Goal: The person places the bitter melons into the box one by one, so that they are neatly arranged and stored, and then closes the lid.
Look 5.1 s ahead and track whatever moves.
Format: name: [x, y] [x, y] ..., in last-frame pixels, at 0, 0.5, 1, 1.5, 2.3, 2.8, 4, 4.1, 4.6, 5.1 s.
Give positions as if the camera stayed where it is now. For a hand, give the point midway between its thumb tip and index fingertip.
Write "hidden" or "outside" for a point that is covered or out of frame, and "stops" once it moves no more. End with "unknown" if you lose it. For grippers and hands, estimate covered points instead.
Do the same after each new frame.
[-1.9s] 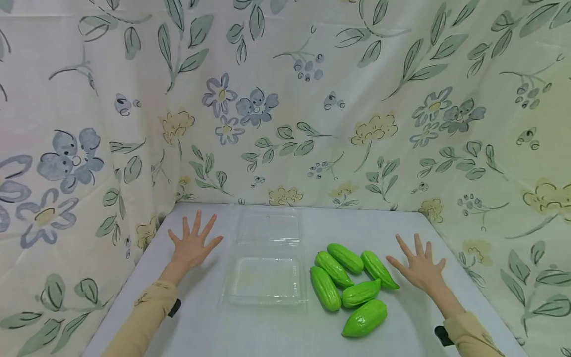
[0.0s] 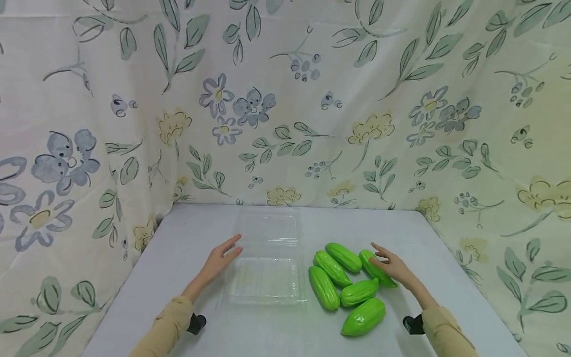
green bitter melon: [377, 269] [377, 269] [376, 268] [377, 268] [382, 263] [372, 256] [348, 254] [346, 255] [336, 257] [325, 260]
right hand: [372, 254] [370, 259] [372, 259] [373, 259] [382, 252] [374, 245] [351, 243] [349, 243] [340, 246] [328, 249]

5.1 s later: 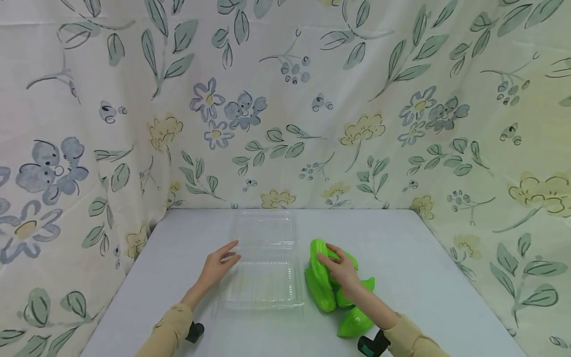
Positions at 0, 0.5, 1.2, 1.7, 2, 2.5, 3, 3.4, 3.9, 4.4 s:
green bitter melon: [319, 262] [308, 264] [287, 268] [274, 270] [268, 272] [258, 275] [250, 276] [243, 277] [236, 278] [235, 278]
right hand: [322, 251] [311, 252] [288, 256] [275, 258] [269, 260] [260, 263] [251, 264] [244, 265] [240, 271] [239, 272]

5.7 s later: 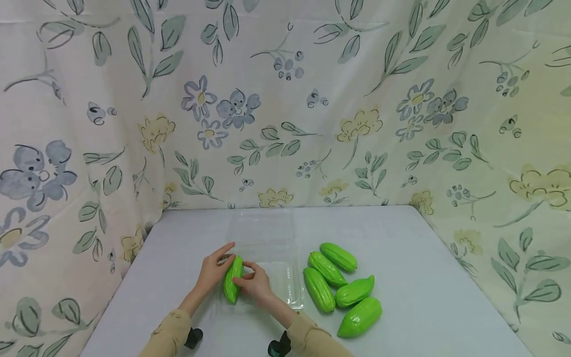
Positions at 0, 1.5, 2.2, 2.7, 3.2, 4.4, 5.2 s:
right hand: [236, 273] [249, 268] [269, 265] [290, 262] [332, 258] [375, 303] [367, 305]

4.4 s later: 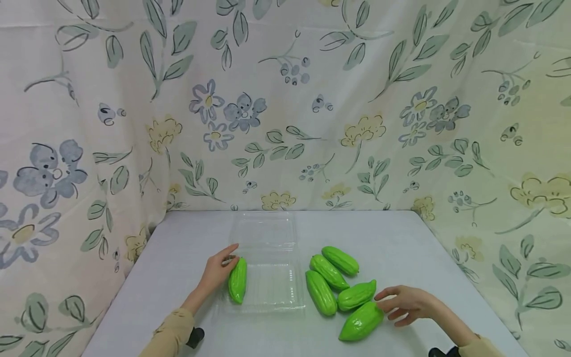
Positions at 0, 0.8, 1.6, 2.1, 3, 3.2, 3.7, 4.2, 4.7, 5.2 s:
green bitter melon: [362, 320] [361, 319] [361, 320] [361, 320] [367, 318] [368, 311] [361, 294] [352, 289] [341, 280] [325, 275]
right hand: [377, 306] [369, 308] [369, 309] [370, 309] [376, 304] [377, 298] [373, 279] [365, 274] [354, 267] [340, 263]

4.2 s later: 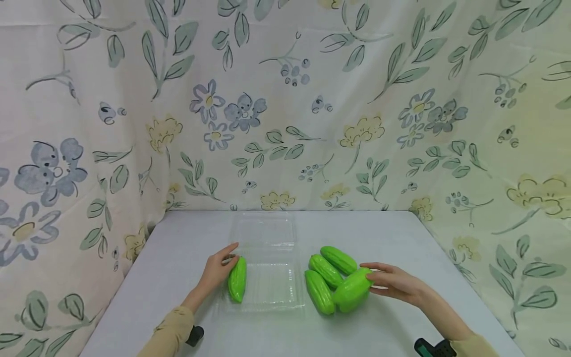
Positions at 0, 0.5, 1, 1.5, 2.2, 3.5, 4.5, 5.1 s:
green bitter melon: [352, 288] [340, 279] [325, 274] [310, 272] [291, 268] [271, 275] [262, 284] [254, 282]
right hand: [364, 273] [352, 266] [338, 262] [323, 258] [303, 255] [278, 262] [266, 272] [259, 268]

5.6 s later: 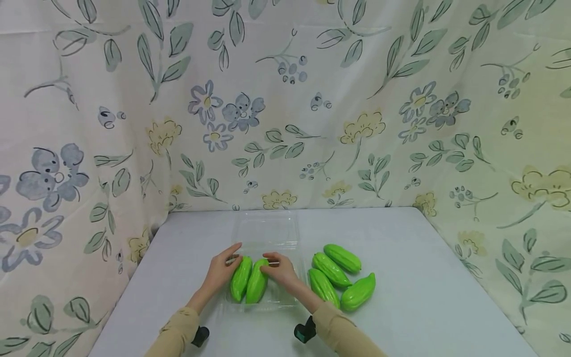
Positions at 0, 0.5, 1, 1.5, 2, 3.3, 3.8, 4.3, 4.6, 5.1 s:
right hand: [260, 264] [258, 263] [259, 264] [258, 264] [258, 264] [262, 264] [265, 264] [270, 261] [274, 263] [287, 265]

